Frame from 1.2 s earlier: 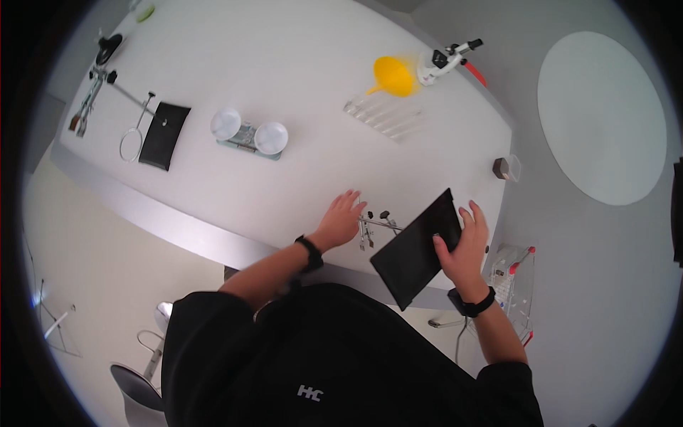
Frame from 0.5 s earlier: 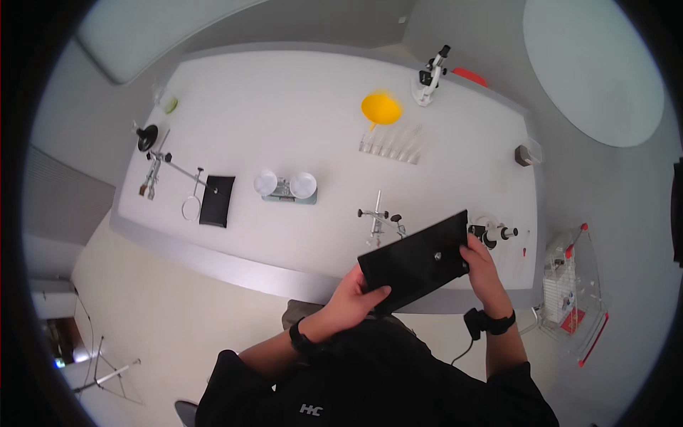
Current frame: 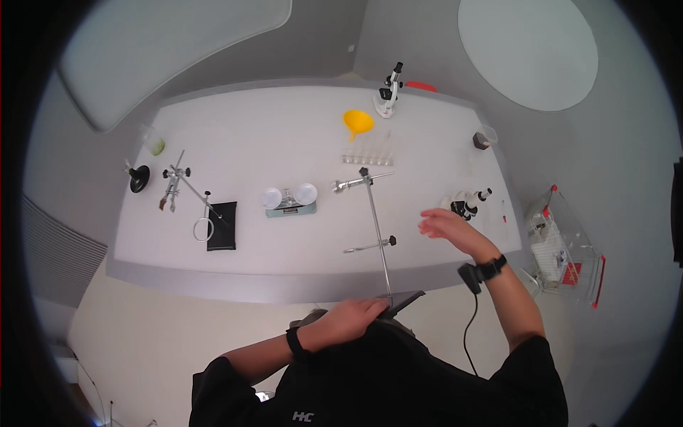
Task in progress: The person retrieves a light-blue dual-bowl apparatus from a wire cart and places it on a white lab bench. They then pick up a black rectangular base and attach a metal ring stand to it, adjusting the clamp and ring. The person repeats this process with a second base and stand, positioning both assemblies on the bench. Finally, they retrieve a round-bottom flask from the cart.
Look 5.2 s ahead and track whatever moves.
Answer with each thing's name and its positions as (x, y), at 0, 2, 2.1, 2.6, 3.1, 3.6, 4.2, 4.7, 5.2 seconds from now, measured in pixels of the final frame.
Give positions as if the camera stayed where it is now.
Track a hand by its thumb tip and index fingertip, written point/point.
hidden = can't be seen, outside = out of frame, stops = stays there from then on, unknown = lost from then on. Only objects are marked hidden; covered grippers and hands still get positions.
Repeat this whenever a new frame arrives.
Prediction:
metal ring stand with black base: (381, 244) (378, 202) (380, 207) (383, 201) (385, 204) (384, 200) (431, 182) (433, 180) (424, 191)
left hand: (371, 314)/(384, 302) (372, 238)/(367, 224) (371, 238)/(367, 225) (371, 238)/(367, 224) (372, 236)/(367, 221) (366, 225)/(356, 220) (373, 194)/(377, 195) (374, 190)/(373, 199) (356, 205)/(358, 208)
right hand: (427, 220)/(420, 218) (385, 205)/(376, 201) (385, 206)/(378, 205) (382, 192)/(374, 190) (392, 212)/(388, 203) (379, 193)/(382, 197) (436, 173)/(426, 179) (448, 174)/(436, 180) (439, 180)/(426, 189)

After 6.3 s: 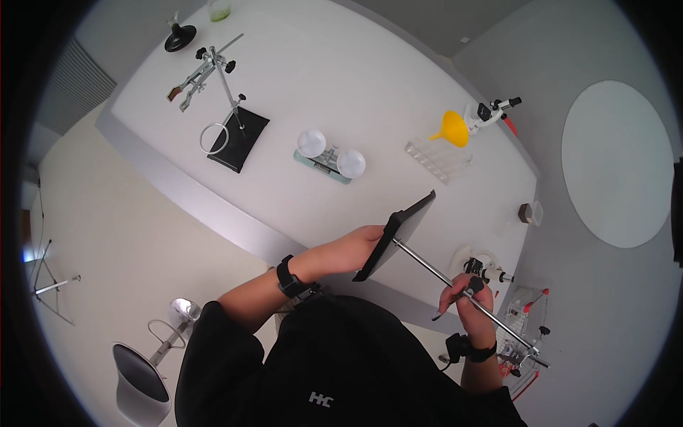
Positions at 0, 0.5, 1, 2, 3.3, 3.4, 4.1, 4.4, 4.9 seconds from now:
metal ring stand with black base: (461, 288) (465, 285) (452, 288) (354, 316) (413, 346) (414, 344) (434, 332) (401, 312) (421, 317)
left hand: (394, 242)/(403, 242) (400, 238)/(408, 243) (386, 240)/(393, 230) (289, 257)/(301, 258) (320, 300)/(335, 290) (321, 298)/(335, 289) (331, 296)/(343, 268) (320, 268)/(337, 244) (333, 289)/(345, 267)
right hand: (462, 298)/(452, 292) (477, 282)/(456, 286) (456, 290)/(445, 296) (386, 372)/(385, 361) (416, 344)/(395, 353) (419, 340)/(398, 350) (454, 323)/(424, 334) (432, 327)/(408, 334) (440, 308)/(414, 320)

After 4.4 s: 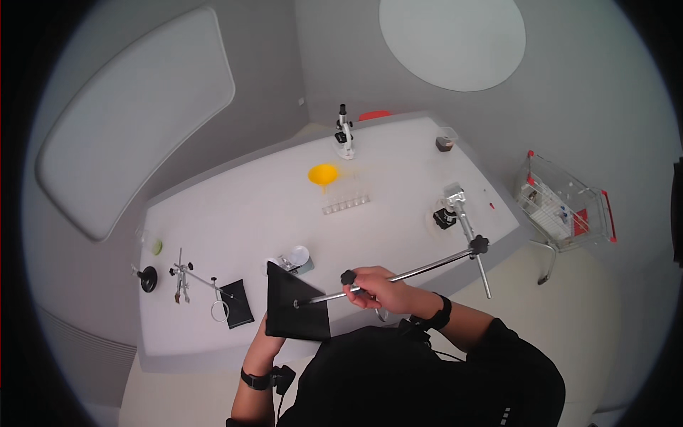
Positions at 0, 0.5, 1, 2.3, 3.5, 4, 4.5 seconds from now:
metal ring stand with black base: (350, 291) (361, 283) (364, 272) (372, 280) (378, 258) (387, 232) (392, 200)
left hand: (295, 310)/(296, 294) (304, 312)/(302, 298) (298, 302)/(290, 293) (269, 289)/(292, 285) (257, 286)/(279, 250) (290, 323)/(311, 271) (361, 308)/(311, 252)
right hand: (355, 279)/(349, 296) (361, 268)/(356, 288) (372, 257)/(370, 271) (369, 264)/(358, 283) (424, 210)/(404, 229) (431, 191)/(412, 206) (448, 167)/(424, 179)

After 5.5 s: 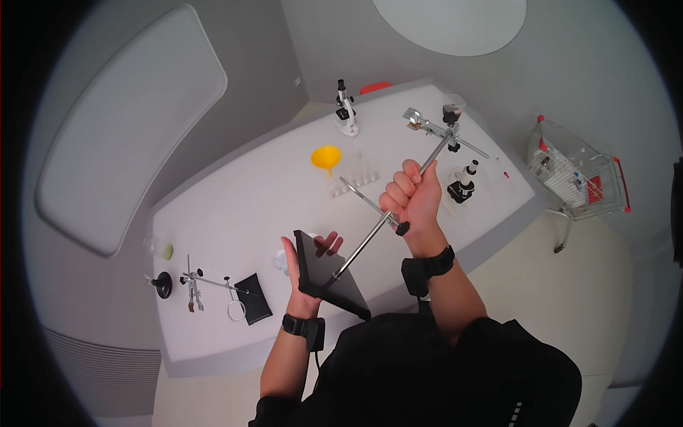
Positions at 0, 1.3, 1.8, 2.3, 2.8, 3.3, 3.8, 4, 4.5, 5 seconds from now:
metal ring stand with black base: (387, 216) (377, 240) (374, 240) (388, 249) (369, 242) (390, 250) (386, 248) stops
left hand: (289, 238)/(322, 243) (366, 253)/(361, 253) (384, 265)/(378, 250) (396, 265)/(385, 249) (395, 262)/(385, 249) (395, 262)/(386, 249) (395, 263)/(386, 249) (393, 263)/(386, 249) (280, 312)/(272, 310) (269, 306)/(253, 298)
right hand: (435, 157)/(417, 181) (386, 233)/(394, 246) (385, 244)/(392, 252) (412, 213)/(391, 208) (396, 238)/(377, 242) (419, 207)/(411, 198) (385, 232)/(387, 234) (398, 226)/(398, 228) (329, 297)/(324, 290) (197, 277)/(192, 271)

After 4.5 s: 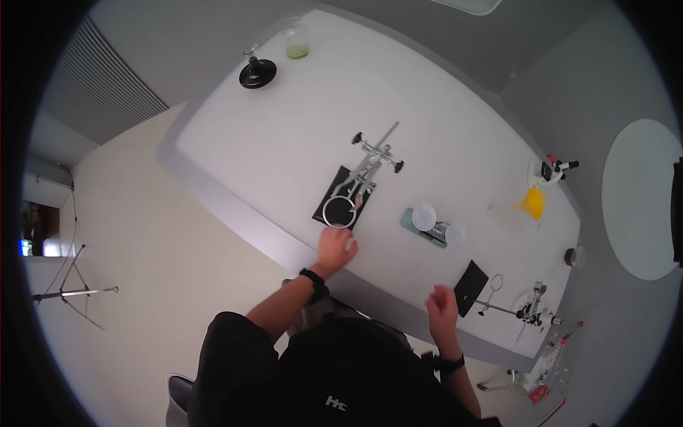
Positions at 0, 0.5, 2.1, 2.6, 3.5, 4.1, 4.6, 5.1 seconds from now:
metal ring stand with black base: (357, 181) (353, 181) (356, 185) (376, 200) (403, 238) (409, 240) (395, 228) (387, 239)
left hand: (356, 243)/(353, 236) (346, 222)/(339, 197) (347, 222)/(335, 197) (346, 182)/(360, 190) (347, 227)/(355, 228) (334, 205)/(344, 200) (328, 192)/(339, 180) (329, 217)/(336, 224)
right hand: (432, 300)/(435, 291) (379, 161)/(381, 147) (380, 151)/(401, 139) (461, 225)/(493, 183) (537, 306)/(576, 258) (533, 273)/(530, 258) (532, 288)/(522, 261) (506, 308)/(526, 257)

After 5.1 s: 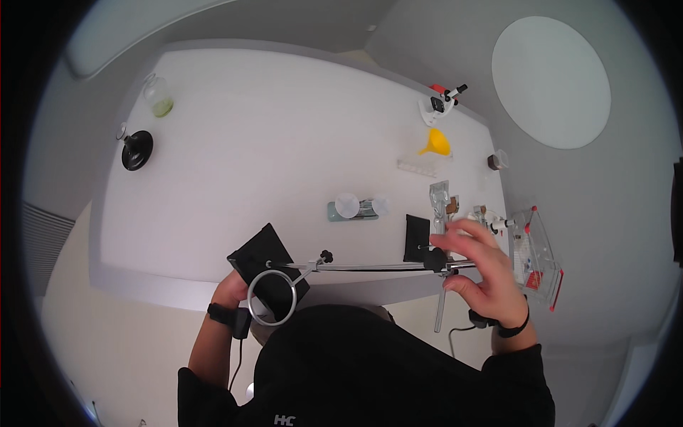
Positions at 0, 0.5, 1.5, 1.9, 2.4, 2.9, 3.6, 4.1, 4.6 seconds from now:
metal ring stand with black base: (315, 267) (317, 286) (324, 252) (326, 251) (326, 247) (318, 250) (322, 256) (339, 262) (356, 236)
left hand: (260, 262)/(269, 264) (277, 268)/(285, 273) (261, 254)/(263, 239) (263, 256)/(264, 240) (264, 253)/(264, 237) (268, 254)/(278, 253) (274, 247)/(288, 245) (285, 250)/(298, 257) (283, 237)/(306, 226)
right hand: (442, 284)/(441, 239) (422, 337)/(411, 314) (443, 278)/(448, 249) (446, 259)/(444, 244) (442, 238)/(435, 238) (440, 227)/(434, 202) (593, 247)/(572, 173) (458, 291)/(398, 277) (537, 233)/(465, 237)

